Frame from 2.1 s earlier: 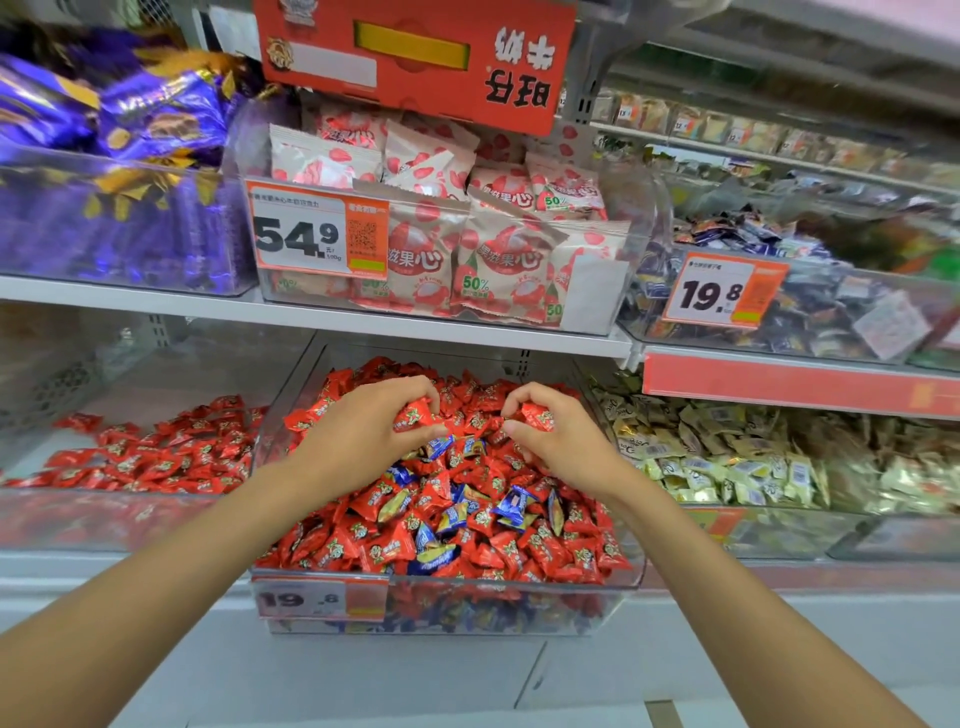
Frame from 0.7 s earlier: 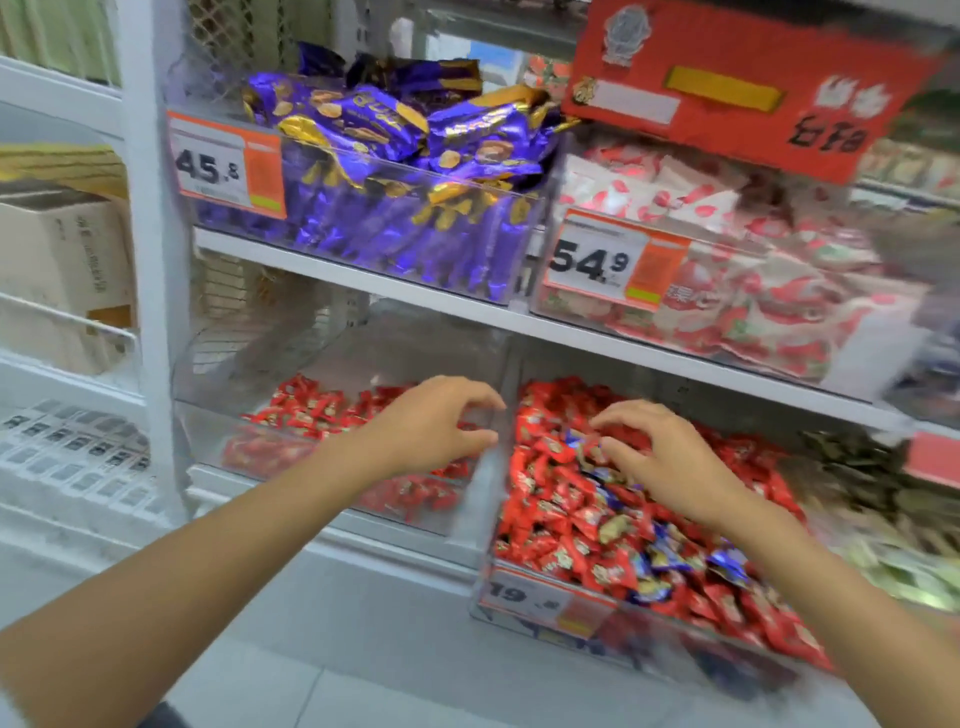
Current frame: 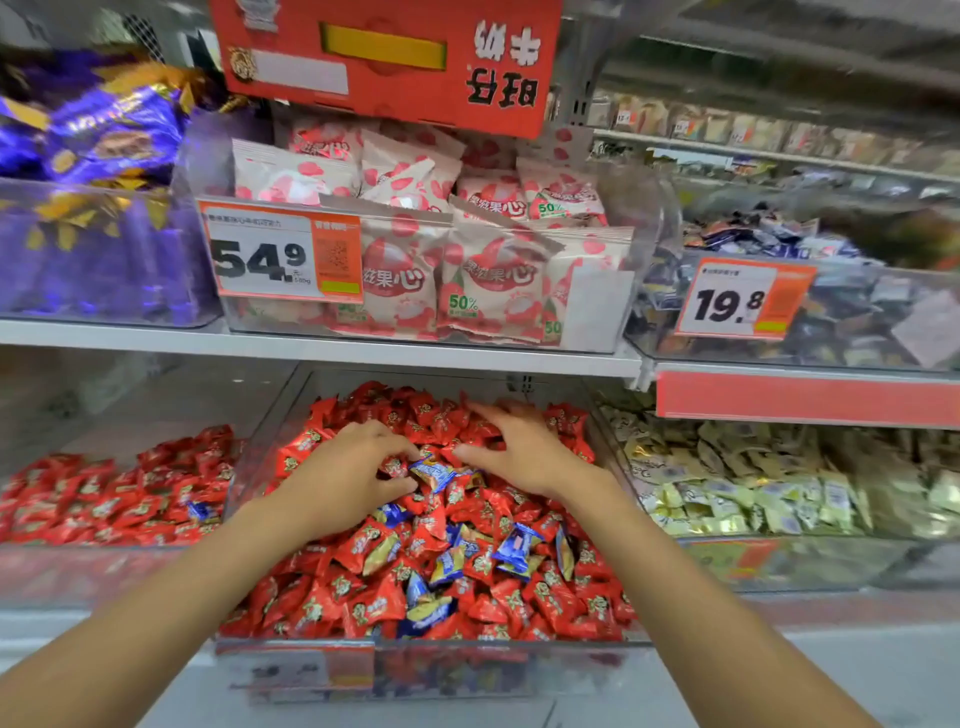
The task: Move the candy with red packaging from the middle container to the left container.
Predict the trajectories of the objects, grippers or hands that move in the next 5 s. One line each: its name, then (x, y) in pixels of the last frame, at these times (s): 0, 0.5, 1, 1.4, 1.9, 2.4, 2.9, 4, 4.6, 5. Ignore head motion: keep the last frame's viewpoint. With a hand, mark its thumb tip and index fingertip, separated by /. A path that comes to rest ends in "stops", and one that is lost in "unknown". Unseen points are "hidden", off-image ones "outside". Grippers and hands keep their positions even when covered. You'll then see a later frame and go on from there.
handful of red-wrapped candies: hidden (531, 445) (538, 455) (404, 460) hidden hidden hidden hidden hidden hidden
handful of red-wrapped candies: hidden hidden (441, 440) (246, 443) hidden hidden hidden hidden hidden hidden
handful of red-wrapped candies: hidden hidden hidden hidden hidden hidden hidden (519, 423) (565, 446) (554, 470)
left hand: (420, 481)/(425, 451) (463, 452)/(457, 400) (465, 457)/(465, 429) (277, 469)/(276, 445) (47, 491)/(54, 418) (204, 495)/(204, 492) (401, 471)/(398, 440) (429, 477)/(444, 464) (457, 467)/(483, 455) (473, 508)/(466, 495)
right hand: (452, 454)/(463, 403) (504, 454)/(518, 453) (505, 457)/(523, 458) (363, 471)/(385, 467) (123, 446)/(134, 401) (237, 440)/(237, 442) (510, 466)/(501, 445) (503, 419)/(487, 418) (542, 444)/(528, 445) (512, 480)/(525, 483)

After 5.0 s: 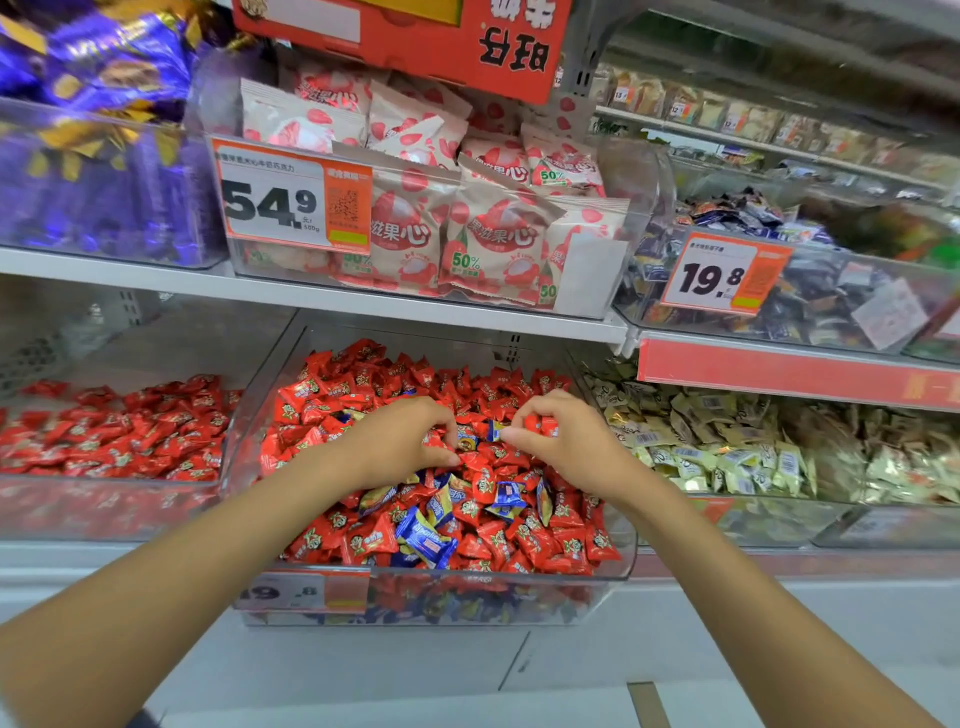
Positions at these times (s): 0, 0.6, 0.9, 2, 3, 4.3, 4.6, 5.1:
handful of red-wrapped candies: (437, 438) (416, 421) (416, 439) hidden hidden hidden hidden hidden
handful of red-wrapped candies: hidden hidden hidden hidden (365, 460) (372, 439) (354, 418) (323, 446)
handful of red-wrapped candies: hidden hidden hidden hidden hidden (517, 456) (470, 462) (467, 461)
left hand: (462, 459)/(456, 448) (438, 438)/(449, 422) (437, 470)/(437, 445) (53, 423)/(54, 381) (402, 493)/(399, 449) (407, 463)/(397, 443) (388, 426)/(384, 410) (386, 477)/(348, 473)
right hand: (500, 434)/(513, 437) (501, 445)/(504, 433) (501, 424)/(513, 425) (127, 401)/(148, 355) (475, 433)/(480, 408) (493, 460)/(480, 455) (437, 467)/(429, 460) (440, 475)/(444, 468)

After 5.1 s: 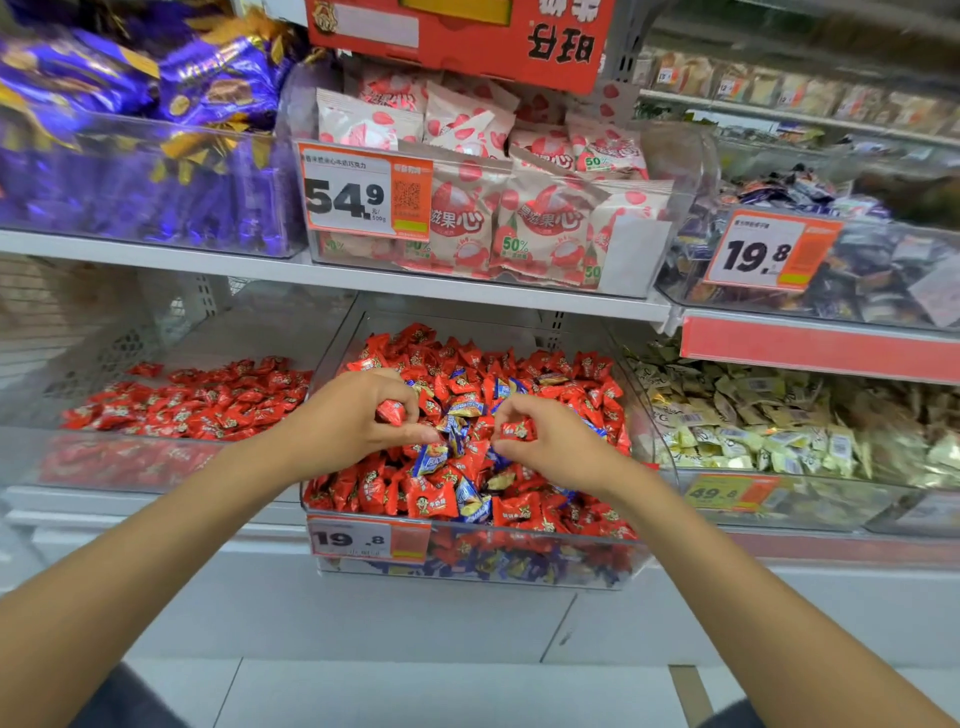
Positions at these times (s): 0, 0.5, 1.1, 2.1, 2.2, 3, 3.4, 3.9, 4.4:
handful of red-wrapped candies: (391, 411) (429, 456) (276, 368) hidden hidden hidden hidden hidden hidden
handful of red-wrapped candies: (516, 431) (534, 495) (449, 371) hidden hidden hidden hidden hidden hidden
handful of red-wrapped candies: hidden hidden hidden hidden hidden hidden (422, 468) (434, 460) (447, 435)
left hand: (447, 437)/(411, 437) (465, 496)/(463, 483) (320, 383)/(314, 377) (422, 456)/(424, 432) (437, 518)/(437, 474) (430, 443)/(445, 438) (446, 509)/(447, 477) (466, 494)/(477, 456) (477, 461)/(476, 446)
right hand: (491, 444)/(495, 437) (512, 520)/(508, 500) (424, 381)/(428, 368) (512, 433)/(502, 426) (525, 473)/(520, 456) (515, 496)/(523, 477) (537, 440)/(523, 443) (531, 463)/(540, 471) (533, 420)/(523, 426)

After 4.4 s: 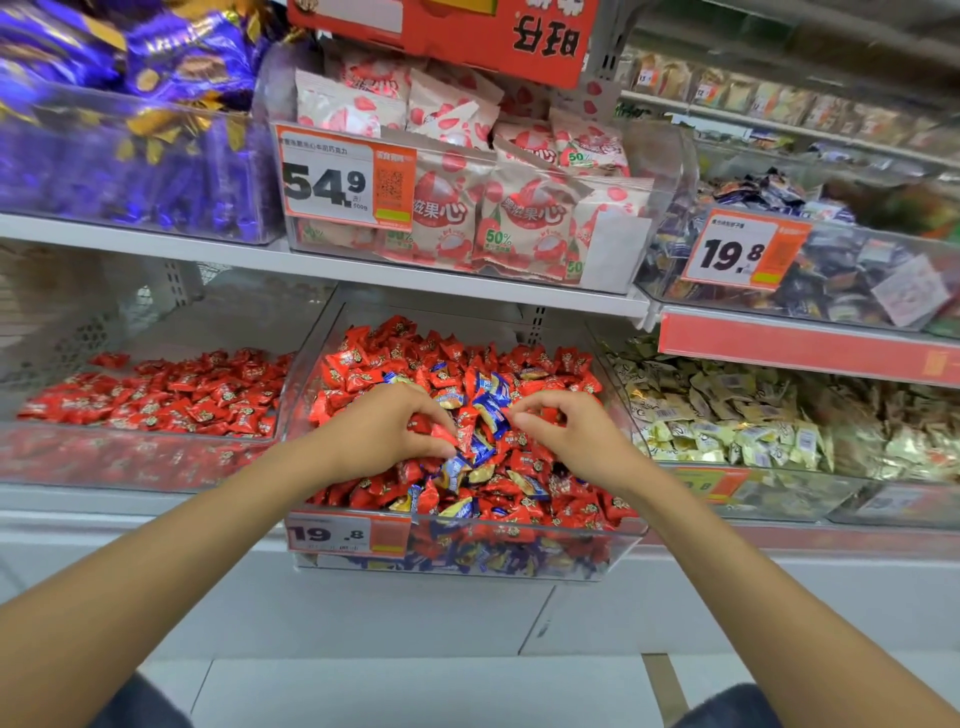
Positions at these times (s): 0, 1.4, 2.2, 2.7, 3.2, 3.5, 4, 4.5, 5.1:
handful of red-wrapped candies: (427, 428) (392, 408) (398, 455) (246, 357) hidden hidden hidden hidden hidden
handful of red-wrapped candies: (543, 416) (519, 488) (561, 434) (425, 371) hidden hidden hidden hidden hidden
handful of red-wrapped candies: hidden hidden hidden hidden hidden hidden hidden (503, 390) (558, 447)
left hand: (458, 454)/(457, 439) (426, 444)/(410, 413) (422, 499)/(423, 471) (281, 385)/(268, 362) (160, 369)/(150, 351) (316, 359)/(325, 332) (456, 397)/(454, 377) (434, 396)/(437, 374) (430, 377)/(437, 365)
right hand: (514, 413)/(504, 419) (505, 522)/(488, 477) (537, 451)/(537, 438) (396, 382)/(397, 362) (180, 388)/(198, 346) (416, 387)/(406, 377) (531, 372)/(514, 356) (475, 400)/(492, 398) (536, 485)/(537, 440)

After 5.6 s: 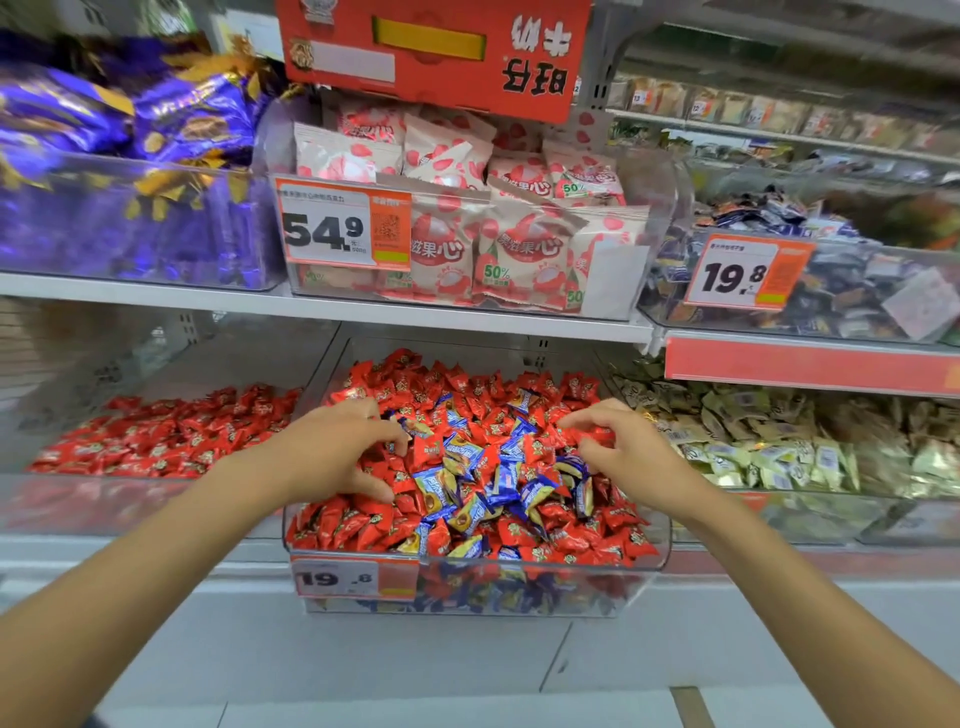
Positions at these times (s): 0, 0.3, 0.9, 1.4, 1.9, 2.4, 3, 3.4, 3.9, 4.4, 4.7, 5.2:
handful of red-wrapped candies: (382, 449) (370, 422) (323, 393) (381, 421) (425, 454) (394, 424) hidden hidden hidden hidden hidden hidden
handful of red-wrapped candies: (591, 437) (554, 429) (406, 473) (531, 408) (560, 423) (500, 420) hidden hidden hidden hidden hidden hidden
handful of red-wrapped candies: hidden hidden hidden hidden hidden hidden hidden hidden hidden (426, 414) (460, 456) (455, 413)
handful of red-wrapped candies: hidden hidden hidden hidden hidden hidden hidden hidden hidden hidden (524, 451) (544, 410)
left hand: (401, 500)/(405, 456) (400, 441)/(390, 432) (345, 400)/(352, 399) (419, 453)/(394, 433) (445, 477)/(441, 469) (421, 446)/(413, 426) (160, 409)/(161, 382) (398, 394)/(409, 366) (473, 441)/(467, 426) (448, 426)/(452, 406) (487, 479)/(486, 457) (469, 420)/(492, 399)
right hand: (576, 438)/(554, 425) (521, 429)/(518, 430) (380, 501)/(388, 467) (496, 424)/(509, 419) (523, 432)/(526, 424) (465, 433)/(467, 420) (189, 425)/(200, 381) (469, 428)/(462, 414) (522, 428)/(529, 399) (530, 417)/(512, 403) (496, 465)/(499, 419) (533, 423)/(527, 388)

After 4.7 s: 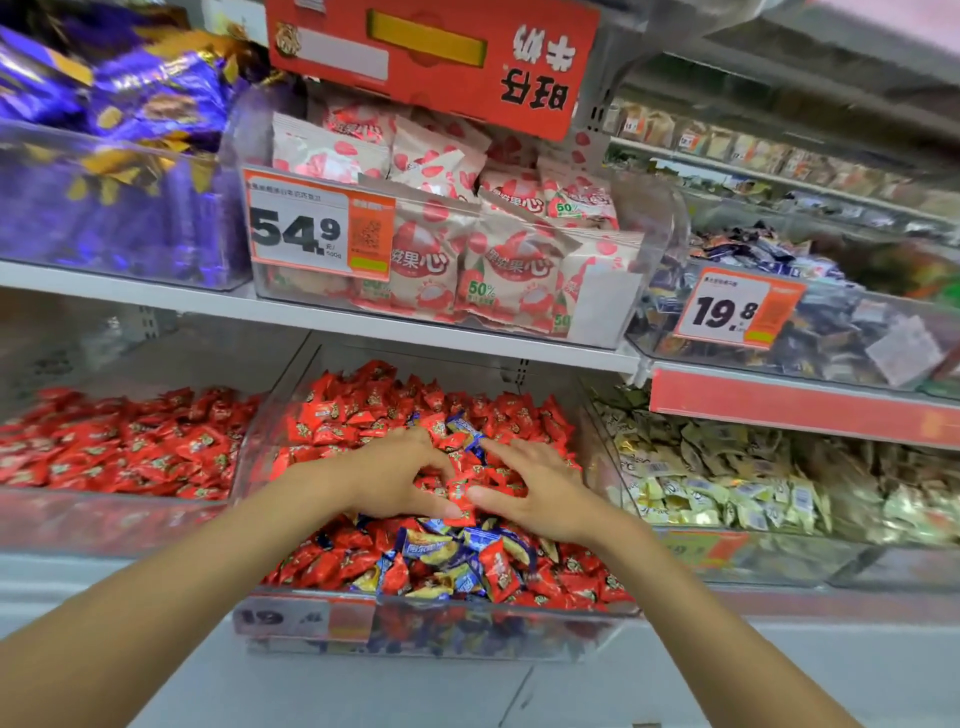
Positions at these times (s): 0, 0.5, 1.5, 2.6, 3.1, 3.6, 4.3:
handful of red-wrapped candies: (430, 480) (428, 435) (410, 435) (95, 383) hidden hidden hidden
handful of red-wrapped candies: (499, 479) (522, 436) (483, 488) (255, 384) hidden hidden hidden
left hand: (458, 509)/(459, 483) (443, 444)/(469, 422) (429, 453)/(417, 443) (117, 404)/(122, 382) (69, 457)/(80, 413) (444, 498)/(453, 452) (415, 433)/(422, 407)
right hand: (468, 494)/(475, 442) (511, 450)/(506, 411) (449, 519)/(455, 486) (223, 419)/(209, 397) (221, 407)/(214, 383) (534, 489)/(517, 468) (450, 484)/(445, 431)

